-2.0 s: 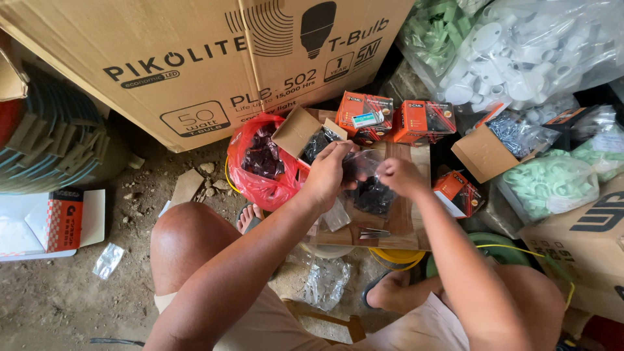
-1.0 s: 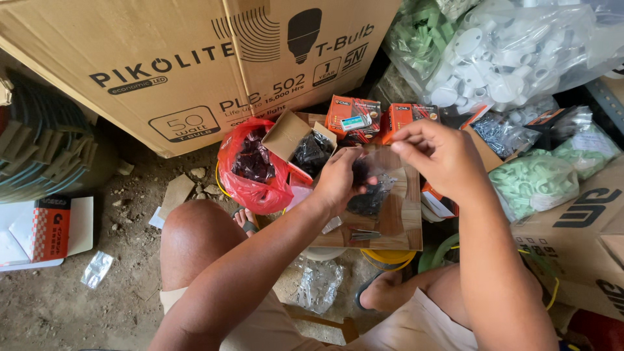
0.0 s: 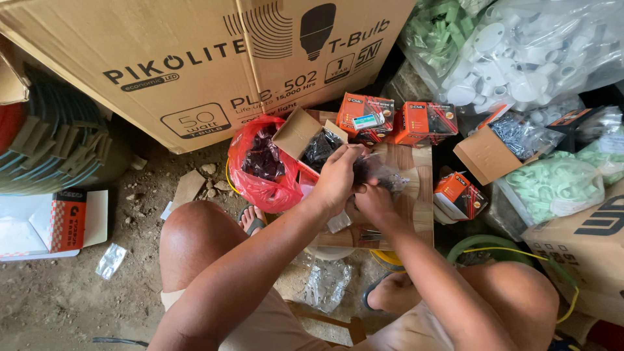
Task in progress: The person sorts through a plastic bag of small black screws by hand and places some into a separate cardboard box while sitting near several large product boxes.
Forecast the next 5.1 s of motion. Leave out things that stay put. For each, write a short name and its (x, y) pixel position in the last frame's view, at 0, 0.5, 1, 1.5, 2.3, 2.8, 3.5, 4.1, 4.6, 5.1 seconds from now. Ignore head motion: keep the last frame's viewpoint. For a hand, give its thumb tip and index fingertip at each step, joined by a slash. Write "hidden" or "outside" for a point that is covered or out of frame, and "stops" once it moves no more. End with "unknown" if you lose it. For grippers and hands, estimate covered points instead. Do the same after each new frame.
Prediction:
right hand: (354, 196)/(358, 195) (351, 198)/(357, 194) (364, 186)/(369, 188) (407, 142)/(408, 141) (394, 162)/(391, 161) (361, 197)/(361, 186) (355, 198)/(360, 193) (377, 185)/(376, 181) (381, 189)/(381, 188) (366, 192)/(369, 191)

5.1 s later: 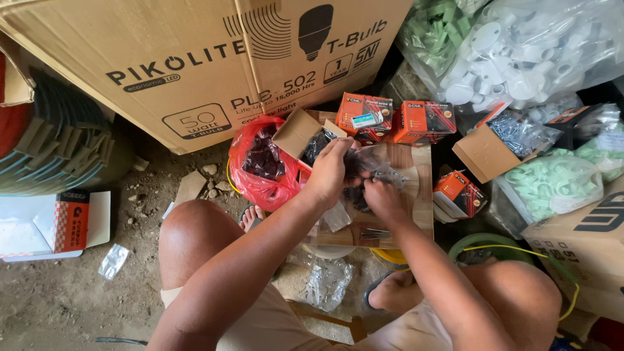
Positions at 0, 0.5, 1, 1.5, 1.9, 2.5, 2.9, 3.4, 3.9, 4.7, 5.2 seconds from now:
left hand: (353, 139)/(358, 144) (352, 139)/(359, 144) (352, 137)/(358, 143) (352, 138)/(360, 144) (357, 143)/(365, 150) (361, 143)/(369, 151) (353, 137)/(361, 144) (352, 137)/(359, 141) (352, 136)/(359, 141) (362, 145)/(369, 152) (361, 146)/(369, 154)
right hand: (366, 191)/(369, 189) (362, 196)/(365, 193) (365, 189)/(367, 186) (386, 169)/(384, 168) (413, 152)/(406, 151) (401, 152)/(397, 151) (386, 164)/(387, 165) (373, 188)/(369, 197) (366, 186)/(366, 186) (399, 162)/(393, 157) (411, 139)/(405, 135)

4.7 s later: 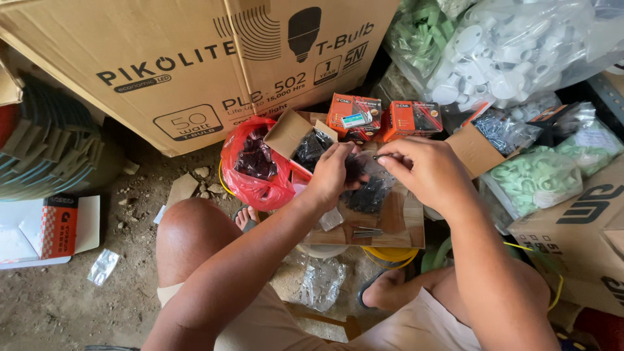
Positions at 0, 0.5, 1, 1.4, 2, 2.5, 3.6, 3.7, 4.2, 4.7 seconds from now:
right hand: (387, 159)/(381, 154) (398, 136)/(392, 133) (355, 192)/(352, 190) (342, 198)/(347, 195) (346, 190)/(352, 192) (370, 177)/(371, 175) (392, 141)/(388, 137) (398, 139)/(392, 137) (358, 188)/(359, 183) (340, 195)/(346, 187)

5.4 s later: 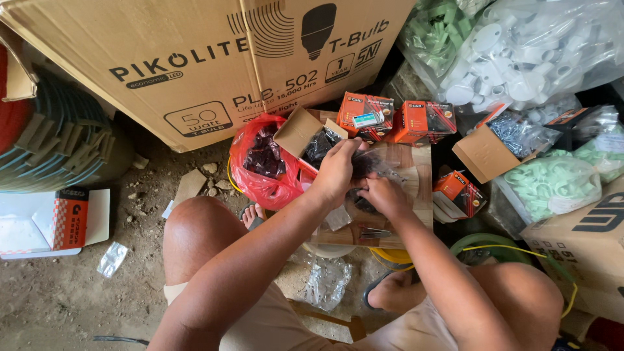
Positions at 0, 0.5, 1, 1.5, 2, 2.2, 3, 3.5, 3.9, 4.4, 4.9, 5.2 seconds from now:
right hand: (360, 194)/(364, 193) (368, 192)/(369, 179) (369, 188)/(371, 182) (402, 132)/(397, 129) (391, 153)/(391, 137) (400, 141)/(398, 133) (357, 195)/(361, 189) (358, 189)/(361, 189) (366, 190)/(367, 185) (353, 179)/(360, 185) (358, 196)/(355, 192) (361, 195)/(358, 188)

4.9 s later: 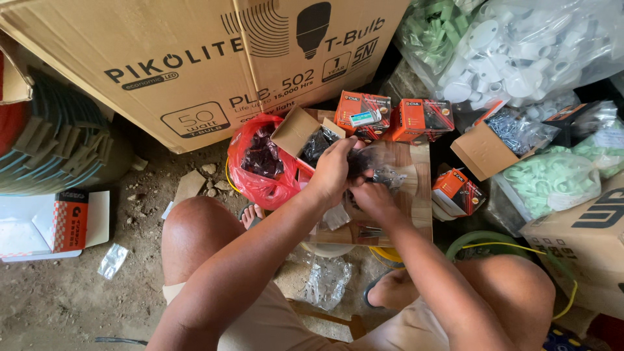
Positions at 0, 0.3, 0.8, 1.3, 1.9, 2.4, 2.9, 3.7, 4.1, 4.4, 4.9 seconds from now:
small clear plastic bag of black screws: (361, 161) (360, 161) (361, 160) (366, 162) (367, 159) (366, 164) (364, 163) (367, 159) (369, 161) (369, 160) (381, 146)
left hand: (357, 137)/(362, 145) (356, 137)/(362, 145) (355, 136)/(363, 144) (360, 139)/(367, 146) (367, 138)/(377, 149) (360, 137)/(368, 151) (359, 137)/(368, 149) (362, 137)/(367, 146) (365, 136)/(370, 145) (365, 137)/(370, 144) (363, 134)/(367, 126)
right hand: (357, 195)/(354, 191) (360, 194)/(357, 186) (402, 147)/(398, 142) (398, 151)/(392, 145) (389, 156)/(385, 154) (355, 197)/(359, 198) (361, 186)/(360, 189) (411, 140)/(412, 134) (395, 149)/(393, 141) (393, 146)/(388, 141) (406, 145)/(405, 138)

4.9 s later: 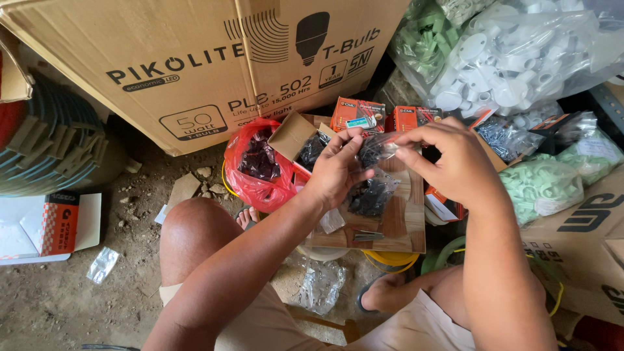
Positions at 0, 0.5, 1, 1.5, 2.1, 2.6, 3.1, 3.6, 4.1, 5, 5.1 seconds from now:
small clear plastic bag of black screws: (375, 150) (389, 149) (384, 171) (381, 175) (378, 178) (371, 170) (373, 169) stops
left hand: (358, 139)/(361, 131) (380, 152)/(381, 136) (389, 190)/(391, 167) (387, 197)/(382, 183) (386, 199)/(387, 176) (378, 186)/(378, 159) (377, 186)/(377, 165) (376, 184)/(379, 164) (377, 184)/(376, 161) stops
right hand: (400, 149)/(399, 142) (410, 136)/(406, 134) (398, 161)/(394, 153) (403, 186)/(402, 172) (402, 184)/(396, 161) (357, 179)/(359, 175) (353, 191)/(354, 190) (352, 194)/(357, 195) (361, 175)/(362, 180) (389, 166)/(387, 161) (383, 171)/(381, 165)

